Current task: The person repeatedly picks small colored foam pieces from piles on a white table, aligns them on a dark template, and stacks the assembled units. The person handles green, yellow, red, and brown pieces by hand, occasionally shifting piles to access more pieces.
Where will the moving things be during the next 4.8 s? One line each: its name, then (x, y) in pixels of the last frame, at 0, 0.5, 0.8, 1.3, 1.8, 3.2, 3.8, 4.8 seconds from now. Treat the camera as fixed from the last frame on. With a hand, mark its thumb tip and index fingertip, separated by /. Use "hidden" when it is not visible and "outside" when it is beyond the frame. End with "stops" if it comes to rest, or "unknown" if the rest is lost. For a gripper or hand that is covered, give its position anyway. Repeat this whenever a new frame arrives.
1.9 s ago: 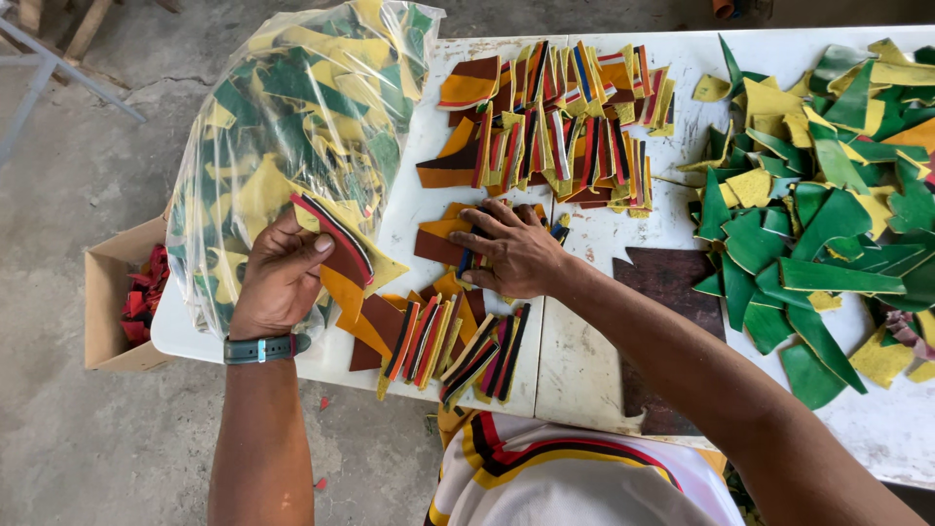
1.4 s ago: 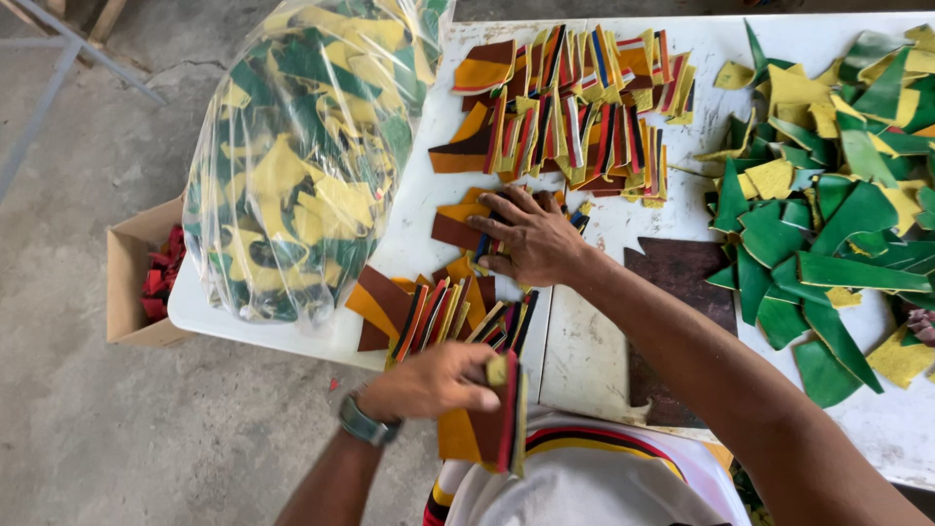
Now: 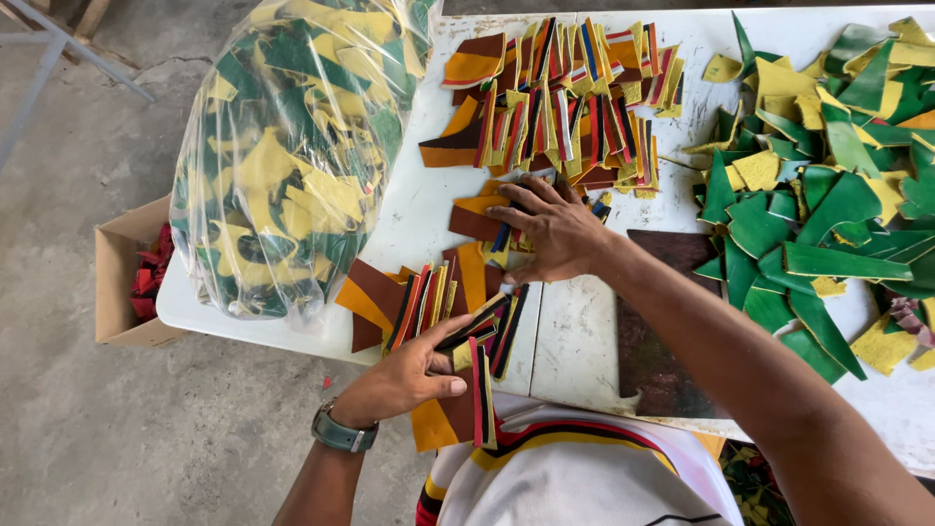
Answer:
brown-orange striped patch with yellow backing strip: (456, 406) (457, 414) (457, 414) (454, 416) (406, 418) (501, 221) stops
row of stacked striped patches: (523, 222) (521, 214) (539, 217) (561, 232) (573, 224) (587, 226) stops
left hand: (463, 391)/(471, 320) (468, 396)/(465, 316) (470, 397)/(467, 314) (468, 397)/(468, 315) (415, 400)/(431, 341) (532, 213)/(540, 194) (633, 350)/(639, 314) (648, 426)/(673, 364)
right hand: (506, 284)/(490, 207) (493, 266)/(492, 199) (510, 270)/(506, 201) (540, 290)/(524, 219) (525, 281)/(516, 247) (653, 383)/(660, 338) (699, 369)/(709, 332) outside

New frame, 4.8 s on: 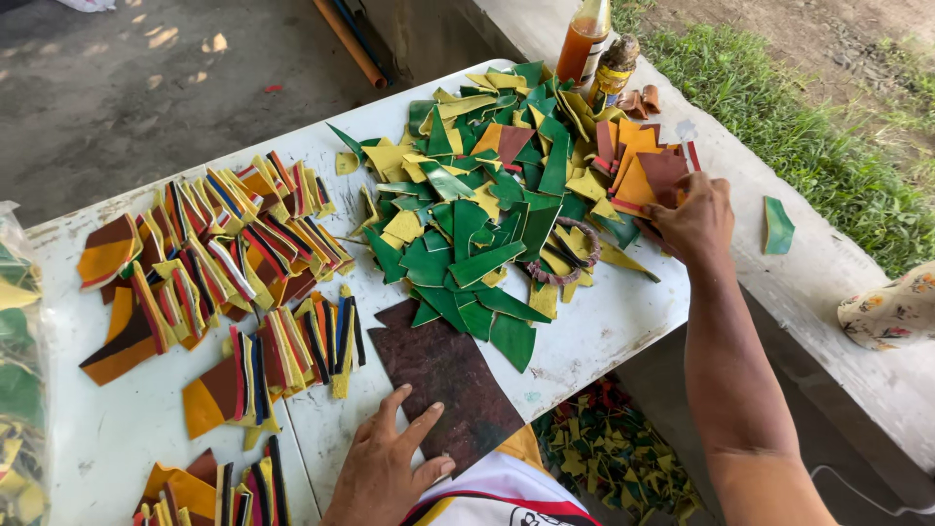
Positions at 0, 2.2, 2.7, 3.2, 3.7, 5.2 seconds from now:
brown-orange patch with red and orange stripes: (654, 181) (420, 397) (424, 390) (405, 417) (409, 396) (420, 392)
left hand: (451, 469)/(440, 402) (398, 391)/(379, 364) (396, 388)/(386, 368) (376, 408)/(367, 390) (375, 395)/(361, 377) (387, 388)/(364, 372)
right hand: (642, 207)/(679, 187) (579, 398)/(574, 358) (485, 409)/(476, 373) (476, 442)/(471, 408) (489, 448)/(474, 398) (497, 449)/(483, 429)

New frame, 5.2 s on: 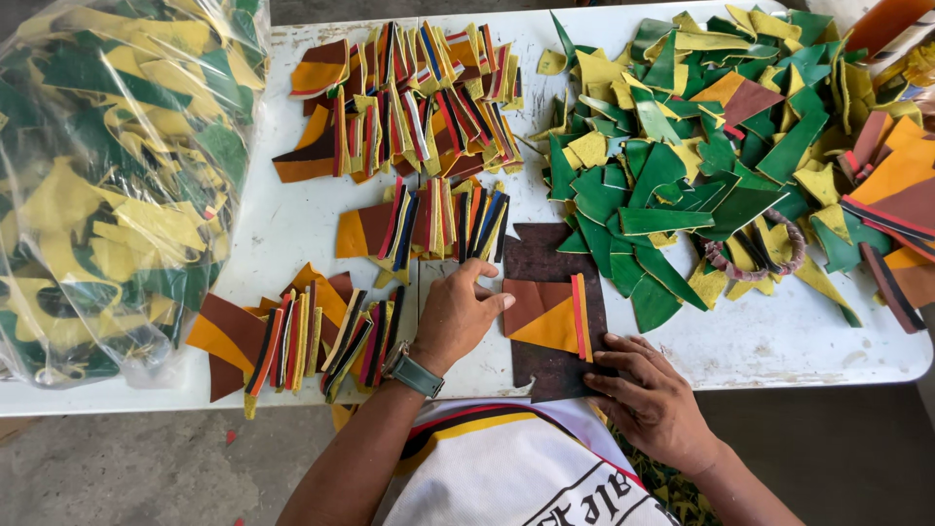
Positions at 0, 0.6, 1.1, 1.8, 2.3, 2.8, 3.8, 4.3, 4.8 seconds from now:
green strip with yellow underside: hidden hidden hidden hidden hidden hidden (683, 209) (673, 286) (680, 287)
bunch of green and yellow foam scraps: (647, 212) (647, 212) (647, 212) (647, 212) (672, 193) stops
left hand: (510, 298)/(494, 274) (484, 294)/(473, 282) (484, 305)/(475, 292) (509, 345)/(500, 326) (539, 384)/(538, 351) (529, 375)/(530, 342) (515, 335)/(516, 305) (530, 327)/(531, 310) (469, 271)/(466, 255)
right hand: (593, 403)/(589, 379) (628, 399)/(634, 379) (798, 284)/(810, 281) (798, 274)/(810, 252) (591, 249)/(589, 217) (787, 150)/(750, 136) (727, 217)/(724, 212) (684, 325)/(680, 310) (692, 329)/(695, 305)

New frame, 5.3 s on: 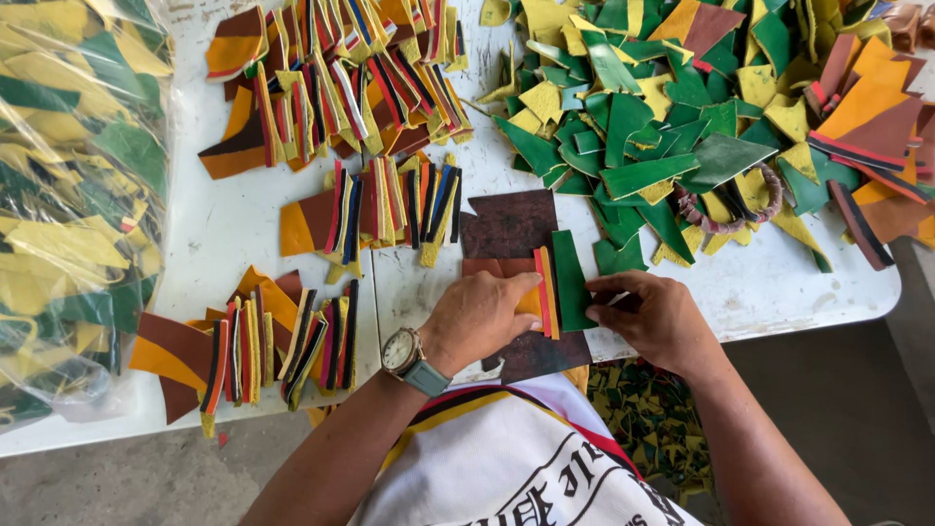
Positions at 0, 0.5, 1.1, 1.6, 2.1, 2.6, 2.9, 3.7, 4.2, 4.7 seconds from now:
brown-orange patch with red and orange stripes: (519, 292) (520, 293) (528, 291) (520, 306) (511, 326) (433, 291) (280, 275) (281, 227) (288, 222) (288, 222)
green strip with yellow underside: (570, 281) (568, 287) (567, 285) (538, 280) (524, 296) (456, 263) (327, 244) hidden hidden hidden
left hand: (538, 327)/(534, 276) (541, 325)/(536, 274) (538, 302)/(522, 254) (502, 278)/(484, 262) (488, 298)/(486, 273) (430, 264)/(416, 214) (314, 240)/(310, 208) (329, 200)/(313, 150) (339, 207)/(329, 193) (518, 379)/(512, 304)
right hand: (592, 313)/(592, 287) (586, 318)/(582, 287) (584, 318)/(580, 286) (577, 302)/(551, 278) (556, 314)/(523, 289) (508, 327)/(484, 294) (369, 388)/(331, 341) (329, 325)/(306, 288) (483, 319)/(468, 302) (805, 197)/(814, 184)

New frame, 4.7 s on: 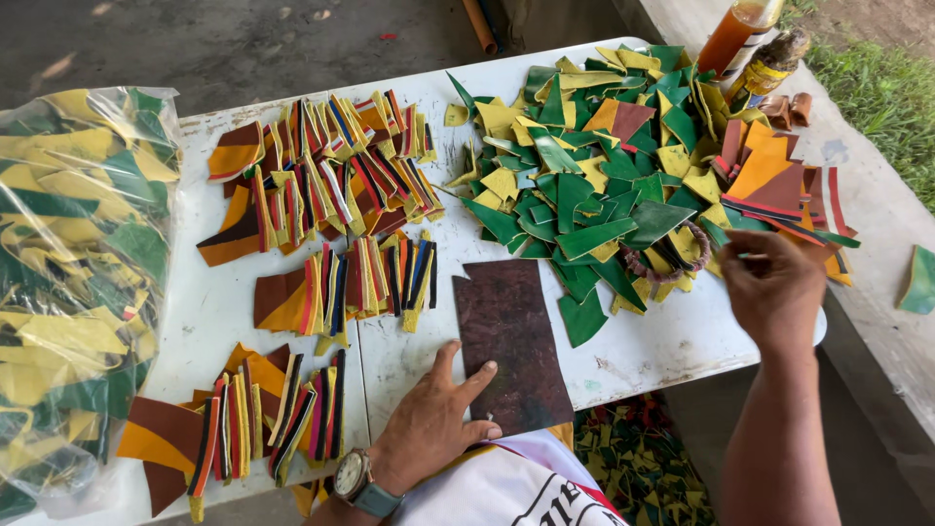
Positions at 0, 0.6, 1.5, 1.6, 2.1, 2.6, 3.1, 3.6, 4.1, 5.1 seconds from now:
brown-orange patch with red and black stripes: (765, 180) (762, 177) (522, 353) (516, 347) (508, 341) (497, 343) stops
left hand: (501, 437)/(490, 365) (515, 429)/(499, 359) (489, 342)/(481, 330) (484, 342)/(475, 333) (475, 339)/(457, 314) (461, 344)/(439, 316) (440, 344)/(425, 328) (430, 344)/(424, 329) stops
right hand: (728, 251)/(734, 239) (741, 203)/(788, 182) (532, 320)/(521, 300) (538, 309)/(532, 286) (555, 418)/(562, 333) (543, 421)/(546, 333) (570, 425)/(570, 351) (570, 419)/(560, 371) (634, 331)/(630, 314) (727, 160)/(729, 163)

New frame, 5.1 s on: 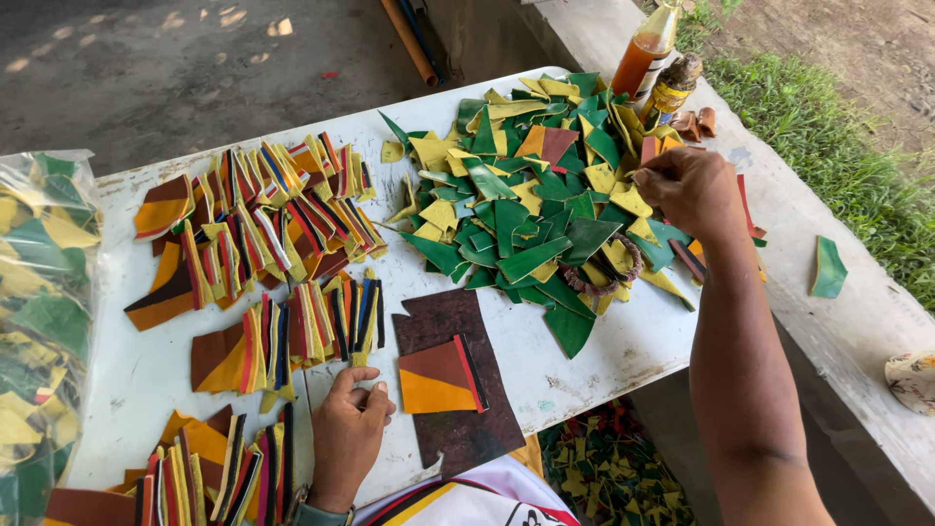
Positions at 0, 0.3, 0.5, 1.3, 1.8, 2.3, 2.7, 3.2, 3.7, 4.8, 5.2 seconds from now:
orange-brown patch with red and black edge: (546, 145) (546, 145) (546, 145) (560, 135) (668, 182) stops
scissors with wrapped handles: (599, 263) (599, 263) (599, 263) (599, 263) (599, 263) (625, 215) (737, 214) (732, 246) stops
bunch of green and yellow foam scraps: (520, 235) (520, 235) (520, 235) (520, 235) (520, 235) (520, 235) (520, 235) (520, 235) (520, 235) (565, 189) (524, 210)
left hand: (383, 385)/(378, 375) (383, 385)/(378, 377) (384, 386)/(379, 377) (389, 393)/(381, 379) (379, 406)/(365, 388) (379, 410)/(363, 391) (378, 412)/(362, 393) (358, 416)/(342, 399) (355, 421)/(339, 405) (350, 420)/(335, 405) (358, 419)/(344, 403)
right hand: (645, 176)/(647, 178) (636, 166)/(633, 151) (627, 161)/(629, 155) (564, 131)/(569, 109) (634, 261)/(648, 245) (670, 211)/(651, 190) (771, 260)/(793, 235) (687, 306)/(710, 286) (633, 283)/(628, 275) (587, 219)/(587, 202) (571, 299)/(553, 241)

